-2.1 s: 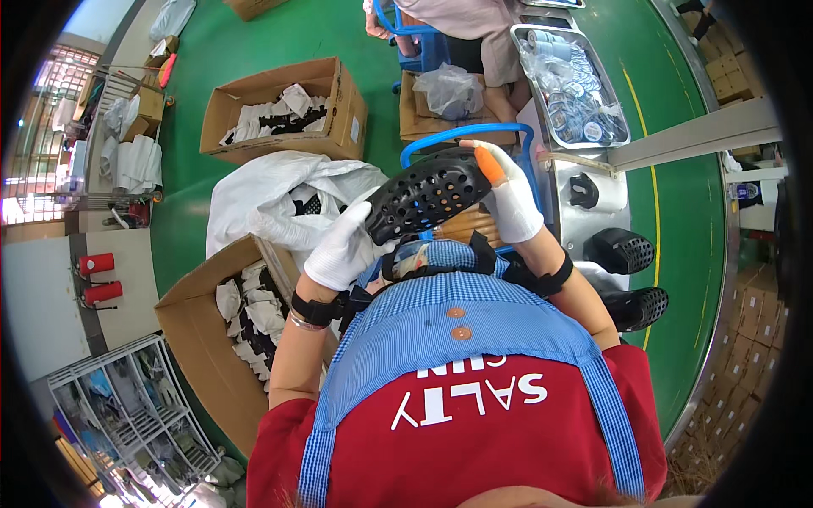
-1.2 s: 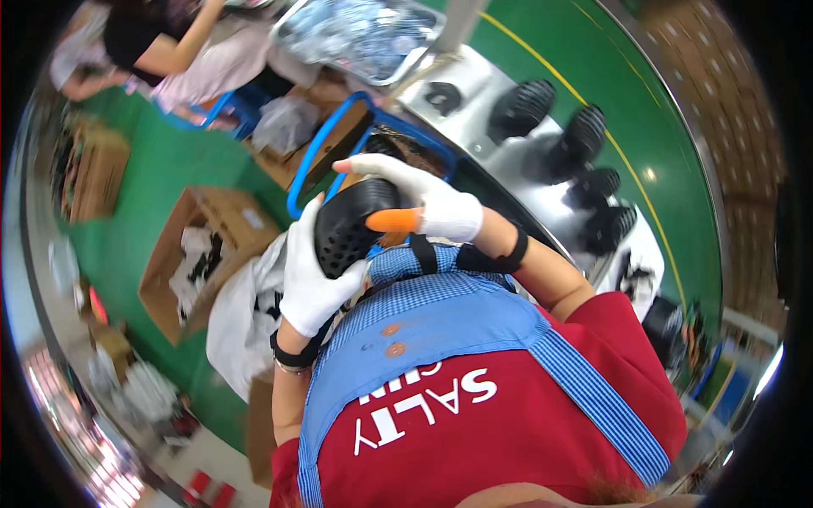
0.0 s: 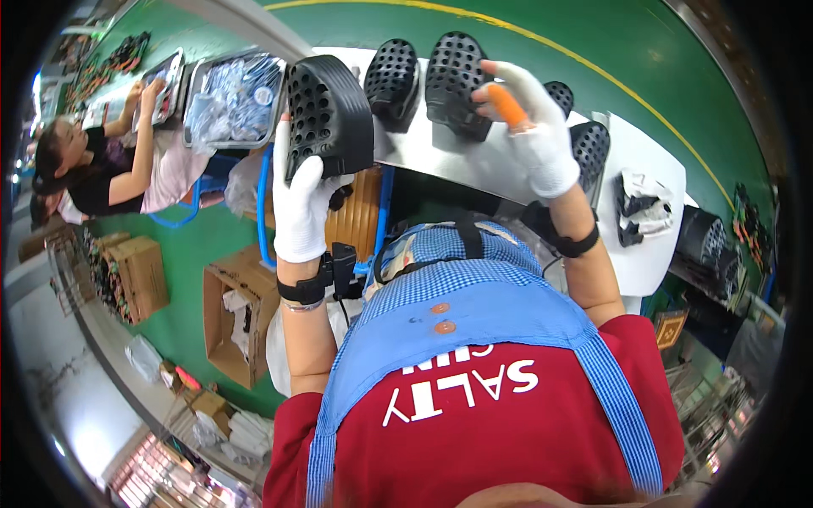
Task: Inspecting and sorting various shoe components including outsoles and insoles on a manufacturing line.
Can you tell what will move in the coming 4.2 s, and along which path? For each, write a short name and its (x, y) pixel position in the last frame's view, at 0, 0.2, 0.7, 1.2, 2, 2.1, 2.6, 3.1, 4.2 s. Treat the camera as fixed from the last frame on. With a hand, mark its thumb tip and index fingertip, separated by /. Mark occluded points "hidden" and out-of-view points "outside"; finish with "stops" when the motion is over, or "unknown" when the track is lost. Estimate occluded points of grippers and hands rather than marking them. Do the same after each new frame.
stack of black perforated shoe forms: (328, 117) (316, 145) (261, 261) (313, 202) (325, 182) stops
black perforated shoe form: hidden hidden hidden hidden hidden hidden hidden (477, 85) (296, 246)
left hand: (322, 159)/(297, 116) (307, 184)/(279, 150) (271, 278)/(245, 277) (329, 220)/(294, 217) (344, 203)/(308, 195) (338, 204)/(302, 197) (382, 161)/(369, 138) (475, 106)/(456, 86) (302, 248)/(306, 237)
right hand: (485, 97)/(483, 66) (462, 113)/(470, 66) (441, 109)/(432, 88) (453, 98)/(443, 71) (444, 122)/(447, 85) (445, 121)/(445, 83) (468, 123)/(484, 82) (475, 142)/(496, 101) (425, 206)/(409, 185)

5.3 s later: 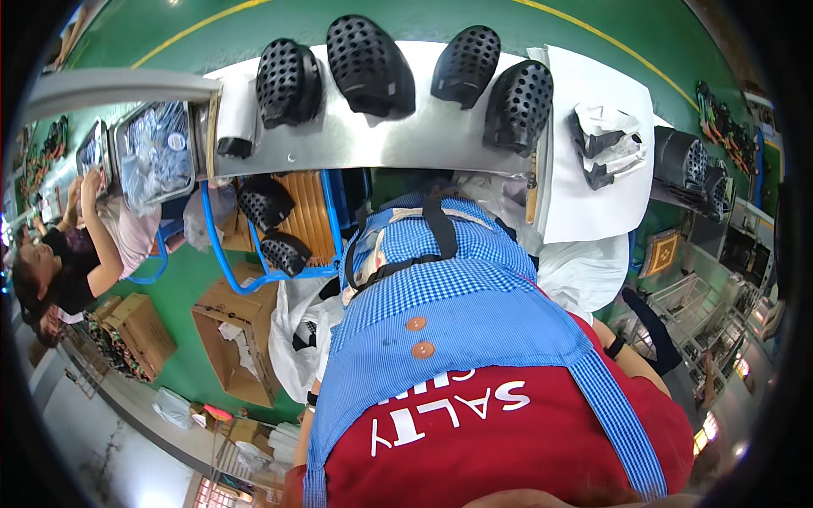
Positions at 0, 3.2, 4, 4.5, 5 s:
left hand: (356, 326)/(355, 320) (101, 264)/(71, 265) (244, 226)/(233, 205) (397, 115)/(385, 48) (403, 114)/(400, 46)
right hand: (544, 329)/(533, 325) (492, 57)/(484, 19) (479, 112)/(459, 81) (467, 138)/(457, 103) (434, 112)/(436, 71)

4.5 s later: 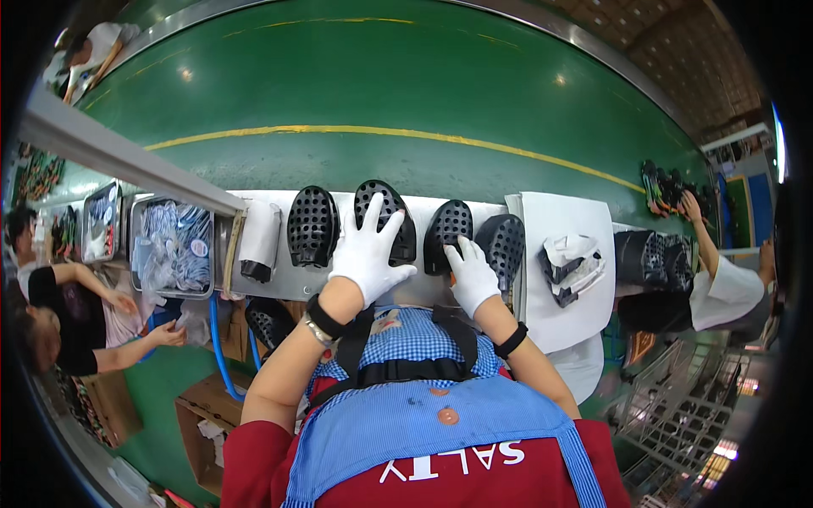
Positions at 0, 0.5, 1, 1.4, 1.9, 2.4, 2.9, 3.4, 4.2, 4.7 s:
short stack of black perforated shoe forms: (313, 226) (313, 226) (321, 229) (339, 233) (332, 230) (332, 230) (332, 230) (332, 230) (346, 229) (340, 229)
left hand: (406, 267)/(400, 210) (410, 266)/(410, 208) (324, 222)/(307, 211) (336, 240)/(317, 221) (283, 252)/(245, 232) (266, 250)/(228, 228) (403, 260)/(411, 211) (402, 245)/(401, 215) (360, 264)/(325, 229) (338, 274)/(312, 228)
right hand: (455, 279)/(448, 250) (432, 262)/(436, 228) (395, 249)/(420, 210) (401, 241)/(419, 207) (405, 239)/(422, 200) (478, 261)/(496, 219) (451, 283)/(455, 243) (457, 281)/(451, 243) (423, 246)/(428, 204) (417, 239)/(428, 212)

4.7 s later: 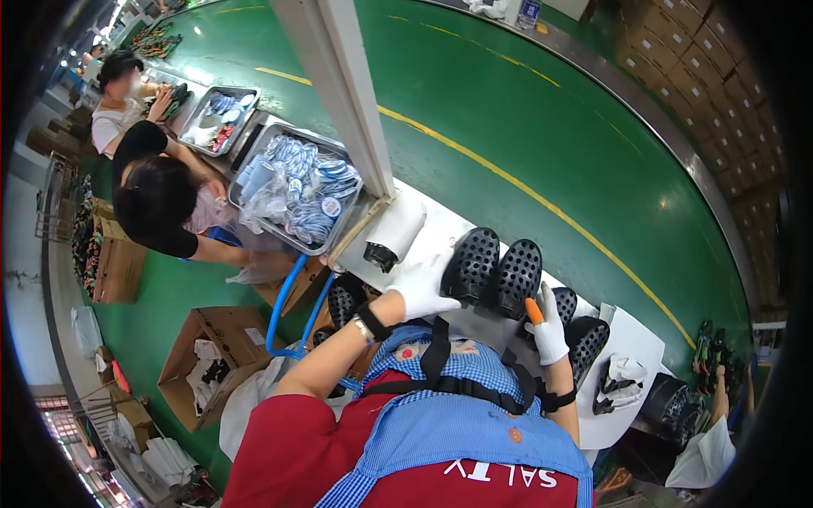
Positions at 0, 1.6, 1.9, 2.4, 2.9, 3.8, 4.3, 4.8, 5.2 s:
short stack of black perforated shoe forms: (473, 264) (487, 256) (487, 256) (487, 256) hidden hidden hidden hidden hidden
crumpled bundle of white and black paper inserts: (619, 382) (608, 378) (610, 377) (605, 394) (615, 418) outside outside outside outside
left hand: (454, 302)/(451, 250) (582, 314)/(599, 283) (617, 392)/(622, 372) (620, 398)/(620, 389) (604, 426)/(622, 406) outside outside outside outside
right hand: (527, 305)/(542, 286) (622, 390)/(627, 395) (608, 393)/(608, 391) (585, 406)/(611, 409) (602, 446)/(613, 440) outside outside outside outside

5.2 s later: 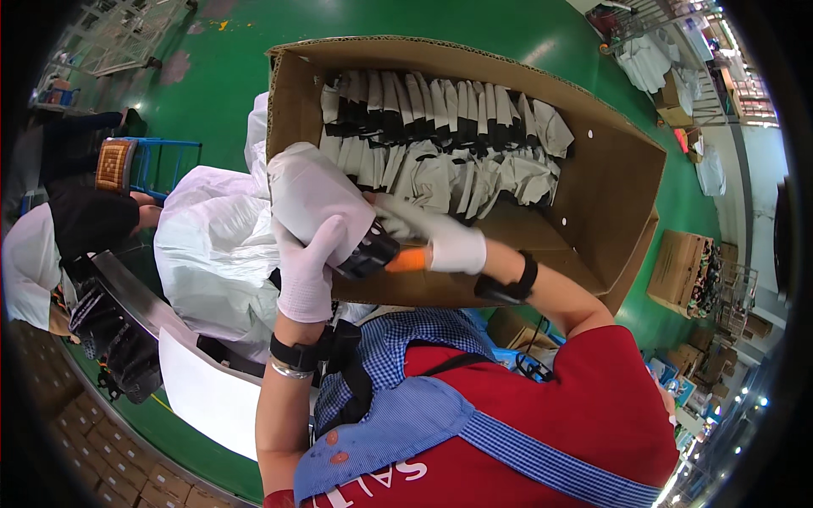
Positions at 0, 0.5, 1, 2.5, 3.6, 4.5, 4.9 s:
crumpled bundle of white and black paper inserts: (329, 210) (326, 212) (415, 185) (436, 187) hidden hidden hidden
left hand: (338, 221)/(306, 188) (339, 230)/(308, 198) (425, 193)/(387, 156) (435, 196)/(422, 172) (314, 274)/(276, 239) (326, 469)/(309, 465) (321, 467)/(304, 463)
right hand: (389, 262)/(376, 193) (427, 172)/(432, 175) (454, 193)/(467, 177) (489, 212)/(515, 188) (437, 154)/(411, 130) (263, 387)/(255, 391) (244, 378)/(239, 377)

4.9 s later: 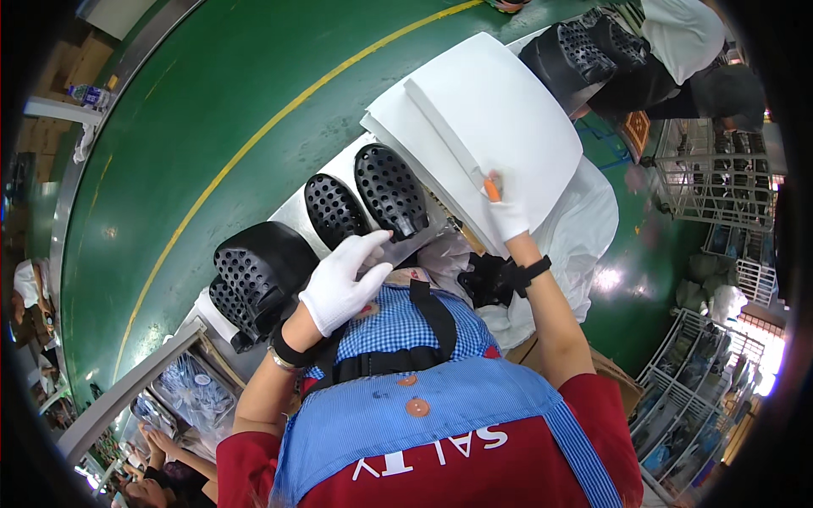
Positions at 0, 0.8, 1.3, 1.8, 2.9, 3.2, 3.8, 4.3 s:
stack of large white paper sheets: (483, 133) (473, 153) stops
black perforated shoe form: (474, 284) (474, 284) (474, 284) (466, 286) (326, 200) (340, 201) hidden hidden
black perforated shoe form: hidden hidden hidden hidden hidden hidden (491, 259) (472, 257)
left hand: (383, 270)/(387, 235) (446, 294)/(458, 268) (466, 294)/(472, 273) (461, 275)/(466, 275) (323, 222)/(298, 203) (328, 232)/(296, 211) (479, 280)/(490, 260) (470, 274)/(478, 256)
right hand: (485, 185)/(488, 180) (552, 255)/(557, 242) (468, 306)/(473, 304) (486, 304)/(486, 295) (366, 262)/(360, 230) (351, 267)/(346, 247) (482, 303)/(487, 301) (480, 285)/(488, 288)

